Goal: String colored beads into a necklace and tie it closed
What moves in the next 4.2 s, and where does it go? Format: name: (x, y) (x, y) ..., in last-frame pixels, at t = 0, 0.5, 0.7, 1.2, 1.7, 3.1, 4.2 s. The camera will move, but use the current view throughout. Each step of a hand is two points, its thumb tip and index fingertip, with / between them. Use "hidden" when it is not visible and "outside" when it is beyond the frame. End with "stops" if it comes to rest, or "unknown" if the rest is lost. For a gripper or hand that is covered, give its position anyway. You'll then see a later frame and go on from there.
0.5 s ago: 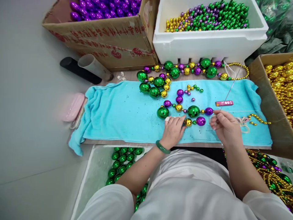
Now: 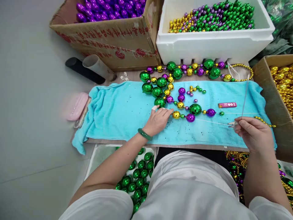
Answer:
long beading needle: (244, 101) (281, 100) outside (259, 99) (230, 95) (207, 106) (209, 104)
small gold bead: hidden hidden hidden hidden hidden (192, 86) (217, 117)
left hand: (167, 117)/(173, 111) (167, 119)/(175, 113) (167, 119)/(175, 113) (168, 117)/(175, 112) (193, 83)/(194, 81) (189, 84)/(194, 81) (163, 90)/(163, 87)
right hand: (240, 122)/(238, 119) (261, 118)/(259, 117) (275, 117)/(273, 115) (281, 118)/(279, 115) (232, 116)/(233, 114) (220, 121)/(218, 120) (218, 121)/(218, 120)

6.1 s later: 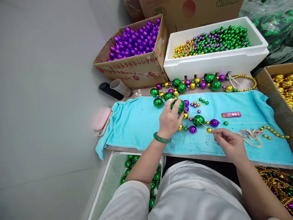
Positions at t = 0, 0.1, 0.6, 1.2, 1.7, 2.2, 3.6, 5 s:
long beading needle: (199, 121) (199, 121) (196, 116) (204, 120) (210, 114) (222, 104) (210, 114) (217, 110)
partly strung bead necklace: (190, 120) (191, 120) (193, 126) (176, 113) (180, 113) (192, 118) stops
large green bead: (179, 106) (182, 107) (200, 120) (206, 124) (210, 131) (216, 130) (214, 132) (217, 133)
small light purple bead: hidden hidden hidden hidden hidden hidden (200, 101) (224, 124)
left hand: (182, 113)/(181, 100) (184, 114)/(186, 103) (194, 118)/(177, 98) (203, 116)/(204, 118) (212, 118)/(214, 120) (195, 103)/(197, 105) (205, 106)/(205, 98) (177, 99)/(176, 98)
right hand: (214, 135)/(212, 134) (214, 134)/(212, 134) (209, 131)/(209, 131) (212, 135)/(212, 135) (218, 131)/(215, 125) (225, 123)/(222, 123) (220, 131)/(218, 130) (226, 130)/(225, 130)

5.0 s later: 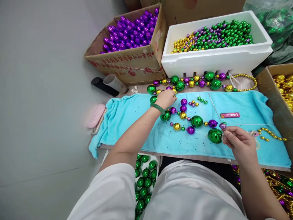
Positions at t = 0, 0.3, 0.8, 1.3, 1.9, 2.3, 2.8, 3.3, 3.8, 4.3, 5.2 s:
long beading needle: (216, 111) (211, 112) (200, 121) (200, 122) (212, 115) (217, 111) (221, 111) (222, 110) (221, 107) (223, 113) (209, 116)
partly strung bead necklace: (189, 119) (188, 119) (189, 120) (189, 121) (189, 125) (189, 120) stops
large green bead: (215, 136) (214, 136) (211, 140) (211, 141) (214, 139) (216, 135) (218, 136) (218, 135) (218, 132) (220, 135) (215, 137)
small light purple bead: (223, 126) (220, 128) (211, 133) (210, 134) (220, 129) (223, 126) (227, 128) (228, 126) (228, 124) (229, 127) (219, 130)
medium gold bead: hidden (179, 94) (180, 103) (185, 108) (216, 123) (222, 118) (224, 119) (225, 117) (225, 114) (227, 118) (214, 123)
small green bead: hidden hidden hidden hidden hidden hidden hidden hidden hidden (208, 95) (199, 101)
left hand: (175, 97)/(173, 96) (180, 99)/(180, 93) (175, 102)/(182, 96) (182, 108)/(186, 102) (199, 120)/(202, 111) (194, 103)/(195, 104) (200, 108)/(199, 108) (164, 96)/(164, 92) (202, 100)/(203, 99) (208, 94)/(211, 93) (199, 104)/(198, 92)
right hand: (225, 132)/(223, 132) (222, 133)/(220, 134) (216, 138)/(213, 139) (214, 139)/(212, 140) (222, 135)/(221, 135) (226, 132)/(225, 133) (229, 133)/(227, 132) (229, 131)/(228, 130) (230, 129)/(229, 130) (230, 132)/(229, 132) (222, 134)/(220, 135)

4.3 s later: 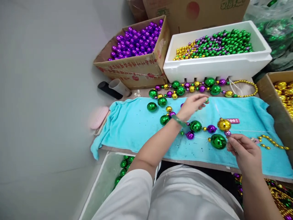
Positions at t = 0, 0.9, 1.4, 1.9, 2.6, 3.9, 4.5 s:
long beading needle: (221, 119) (207, 122) (216, 117) (211, 119) (201, 124) (205, 125) (215, 109)
partly strung bead necklace: (188, 125) (188, 124) (187, 125) (187, 124) (187, 125) (172, 116) (173, 119)
small gold bead: (210, 140) hidden hidden hidden hidden hidden (208, 148)
large green bead: (218, 141) (213, 143) (215, 143) (213, 143) (209, 145) (208, 143) (210, 138)
small light purple bead: (228, 133) (216, 136) (223, 134) (219, 134) (210, 136) (214, 137) hidden
medium gold bead: (224, 125) (212, 128) (220, 125) (215, 126) (205, 129) (209, 129) (213, 128)
small green bead: (207, 101) (198, 106) (216, 116) (210, 117) (199, 120) (203, 121) hidden
medium purple bead: (183, 107) (183, 107) (183, 107) (187, 98) (187, 105) (198, 114) (212, 118)
left hand: (207, 99)/(210, 99) (197, 109)/(197, 97) (184, 106)/(184, 104) (187, 97)/(191, 95) (186, 102)/(184, 100) (198, 111)/(193, 106) (221, 98)/(220, 99)
right hand: (229, 138)/(227, 138) (219, 140)/(218, 141) (225, 139)/(225, 139) (221, 139)/(220, 140) (213, 140)/(212, 142) (216, 139)/(217, 138) (231, 129)/(229, 126)

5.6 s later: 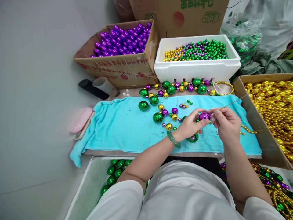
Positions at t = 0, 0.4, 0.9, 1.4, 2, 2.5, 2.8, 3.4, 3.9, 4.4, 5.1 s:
long beading needle: (230, 104) (235, 106) (235, 104) (237, 86) (248, 96) (264, 115) (229, 105) (204, 104) (195, 114) stops
partly strung bead necklace: (174, 117) (176, 117) (177, 116) (176, 116) (175, 118) (171, 119) (174, 120) (181, 118) (177, 118) (176, 119) (170, 117)
small gold bead: hidden hidden hidden hidden (146, 127) (139, 119) (139, 118) (139, 118) hidden hidden hidden
large green bead: (192, 137) (191, 140) (192, 139) (188, 140) hidden hidden hidden (146, 126) stops
small light purple bead: hidden (189, 144) (190, 142) (176, 137) (165, 133) (166, 130) stops
medium gold bead: hidden hidden (192, 130) (181, 131) (170, 132) (173, 130) stops
medium purple bead: (204, 117) (199, 118) (198, 119) (202, 125) (184, 131) (191, 135) stops
small gold bead: hidden hidden hidden hidden hidden (185, 106) (185, 106) (184, 102) (184, 98) (181, 98) (198, 122)
left hand: (211, 122)/(210, 114) (206, 119)/(204, 116) (204, 119)/(202, 116) (206, 133)/(206, 123) (166, 137)/(168, 133) (158, 136)/(155, 126) (175, 113)/(175, 114) (189, 106)/(190, 105) (182, 99)/(185, 96) (180, 99)/(184, 97) (159, 103)/(154, 96)
right hand: (217, 110)/(216, 115) (214, 112)/(212, 111) (216, 110)/(212, 110) (225, 109)/(221, 111) (241, 114)/(238, 116) (256, 120)/(254, 120) (226, 118)/(225, 116) (212, 121)/(209, 121) (204, 127)/(201, 126) (203, 127)/(201, 127) (201, 127)/(199, 126)

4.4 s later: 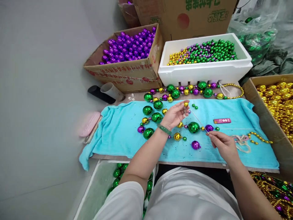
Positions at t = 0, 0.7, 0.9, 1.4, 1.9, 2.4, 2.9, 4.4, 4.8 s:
long beading needle: (200, 122) (199, 121) (195, 124) (194, 121) (198, 123) (210, 110) (205, 118) (217, 113) (216, 118)
partly strung bead necklace: (180, 125) (175, 123) (174, 123) (176, 123) (181, 126) (181, 124) (181, 124) (175, 122) (171, 122)
small gold bead: (186, 105) (204, 130) (201, 131) (202, 130) (205, 130) (217, 127) (212, 129) hidden (208, 148)
large green bead: (158, 105) (160, 104) (165, 101) (179, 104) (191, 112) (213, 116) (206, 120) (214, 141) (211, 140)
small light purple bead: hidden (186, 111) (186, 111) (186, 111) (186, 111) (186, 111) (191, 102) hidden (218, 134)
left hand: (185, 105)/(189, 102) (163, 107)/(158, 101) (168, 102)/(163, 98) (174, 101)/(179, 104) (191, 116)/(190, 107) (185, 108)/(187, 106) (191, 103)/(192, 101) (222, 112)/(221, 112) (213, 107)/(213, 108)
right hand: (210, 136)/(207, 135) (208, 135)/(205, 134) (204, 136)/(201, 135) (205, 137)/(202, 135) (207, 136)/(204, 134) (219, 130)/(217, 133) (215, 133)/(213, 134) (220, 131)/(218, 126) (221, 133)/(218, 131)

